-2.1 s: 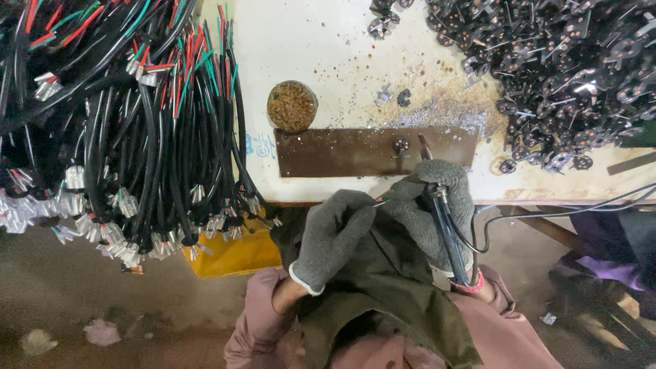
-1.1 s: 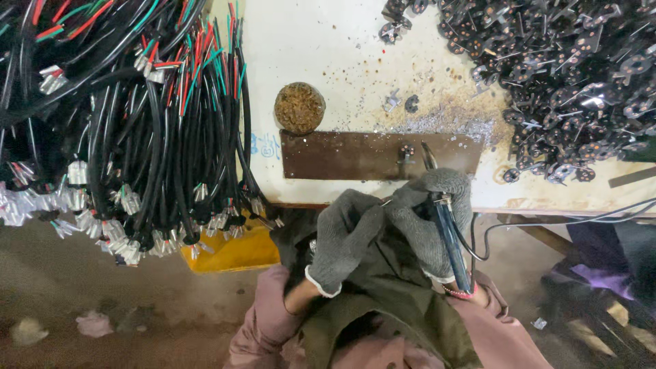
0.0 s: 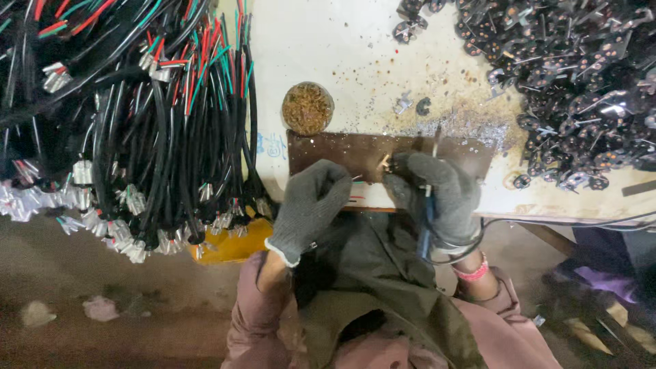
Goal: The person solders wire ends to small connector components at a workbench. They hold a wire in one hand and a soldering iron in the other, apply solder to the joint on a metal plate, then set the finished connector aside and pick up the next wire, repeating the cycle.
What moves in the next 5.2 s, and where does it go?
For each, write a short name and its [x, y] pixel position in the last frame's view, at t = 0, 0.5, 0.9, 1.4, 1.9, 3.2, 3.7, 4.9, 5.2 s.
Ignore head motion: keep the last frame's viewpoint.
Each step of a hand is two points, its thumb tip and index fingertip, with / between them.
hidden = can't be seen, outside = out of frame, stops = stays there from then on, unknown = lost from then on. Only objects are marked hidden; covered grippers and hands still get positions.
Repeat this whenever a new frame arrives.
blue-handled soldering iron: [428, 200] [428, 229] [423, 228] [417, 232] [421, 230] [420, 229] [436, 219] [413, 198] [402, 228]
black cable with red and green wire ends: [352, 189] [372, 174] stops
left hand: [344, 179]/[340, 178] [376, 180]/[368, 169] [374, 180]/[368, 172] [377, 191]/[376, 170] [380, 180]/[372, 178] [378, 190]/[377, 170] [380, 183]/[377, 175] [387, 188]/[369, 180] [378, 175]/[368, 172]
right hand: [399, 177]/[416, 163] [412, 211]/[414, 201] [397, 220]/[403, 204] [394, 224]/[398, 209] [399, 225]/[404, 205] [398, 218]/[404, 203] [427, 211]/[436, 191] [404, 185]/[412, 170] [389, 213]/[382, 198]

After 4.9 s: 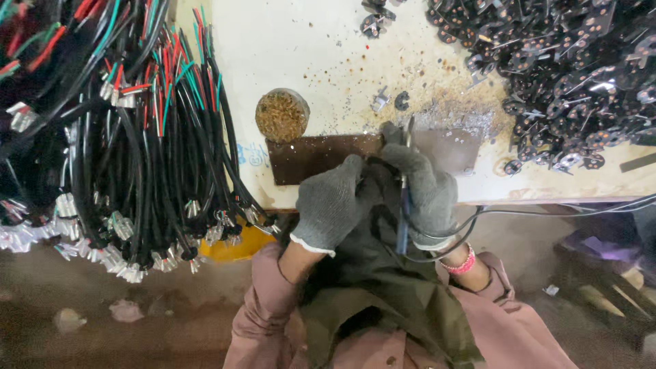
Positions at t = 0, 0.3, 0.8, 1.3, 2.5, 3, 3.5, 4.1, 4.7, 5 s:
blue-handled soldering iron: [405, 190] [398, 218] [430, 210] [430, 203] [427, 199] [428, 200] [425, 223] [441, 207] [443, 192] [430, 201]
black cable with red and green wire ends: [363, 169] [366, 167] [368, 168] [351, 183] [357, 177] [363, 176] [371, 191] [366, 185] [258, 138] [324, 180]
small round black connector with metal pins: [369, 162] [370, 161] [372, 162] [343, 156] [355, 152] [363, 156] [374, 184] [360, 164] [240, 107] [319, 162]
left hand: [377, 182]/[359, 175] [368, 169]/[358, 167] [371, 177]/[359, 169] [357, 202]/[358, 189] [359, 188]/[357, 181] [365, 188]/[362, 181] [369, 205]/[368, 199] [371, 203]/[368, 195] [264, 129]/[263, 131] [327, 190]/[325, 184]
right hand: [395, 177]/[401, 161] [384, 204]/[375, 190] [392, 200]/[407, 184] [387, 196]/[410, 172] [387, 187]/[409, 161] [386, 188]/[410, 160] [401, 208]/[391, 195] [388, 193]/[420, 170] [406, 168]/[422, 162] [391, 172]/[407, 164]

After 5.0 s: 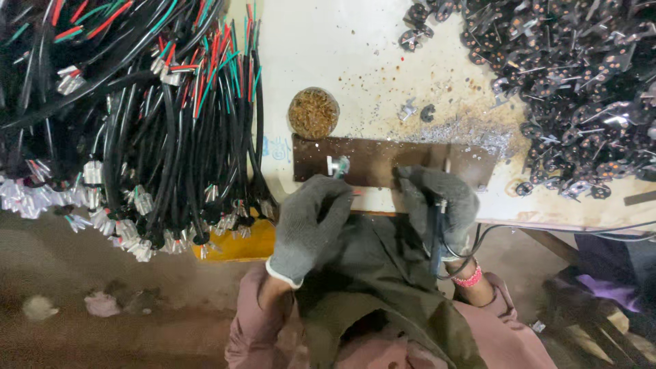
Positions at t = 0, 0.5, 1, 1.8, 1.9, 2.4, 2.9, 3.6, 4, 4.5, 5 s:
blue-handled soldering iron: [441, 215] [421, 211] [418, 208] [444, 218] [440, 228] [410, 243] [415, 236] stops
black cable with red and green wire ends: [340, 183] [378, 184] stops
small round black connector with metal pins: [338, 165] [384, 172] stops
left hand: [342, 193]/[341, 188] [374, 194]/[375, 183] [375, 190]/[375, 177] [374, 186]/[370, 179] [374, 187]/[369, 182] [379, 194]/[375, 180] stops
right hand: [405, 183]/[422, 177] [392, 188]/[406, 171] [395, 192]/[399, 172] [399, 201]/[411, 182] [407, 206]/[414, 191] [403, 227]/[396, 214] [392, 224]/[396, 212] [399, 224]/[406, 209] [396, 219]/[397, 207] [397, 220]/[400, 209] [400, 223]/[404, 208]

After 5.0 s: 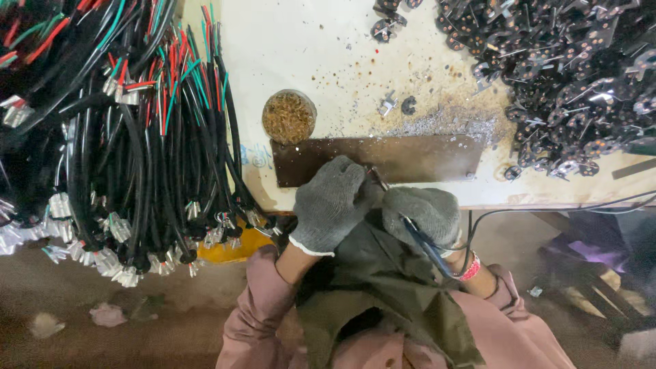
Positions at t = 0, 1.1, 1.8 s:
blue-handled soldering iron: [411, 227] [442, 191] [439, 202]
black cable with red and green wire ends: [366, 174] [341, 172] [373, 173]
small round black connector with metal pins: [370, 169] [347, 167] [379, 170]
left hand: [369, 187]/[361, 178] [339, 172]/[336, 180] [371, 179]/[365, 180]
right hand: [392, 216]/[394, 200] [428, 171]/[427, 152] [445, 199]/[444, 182]

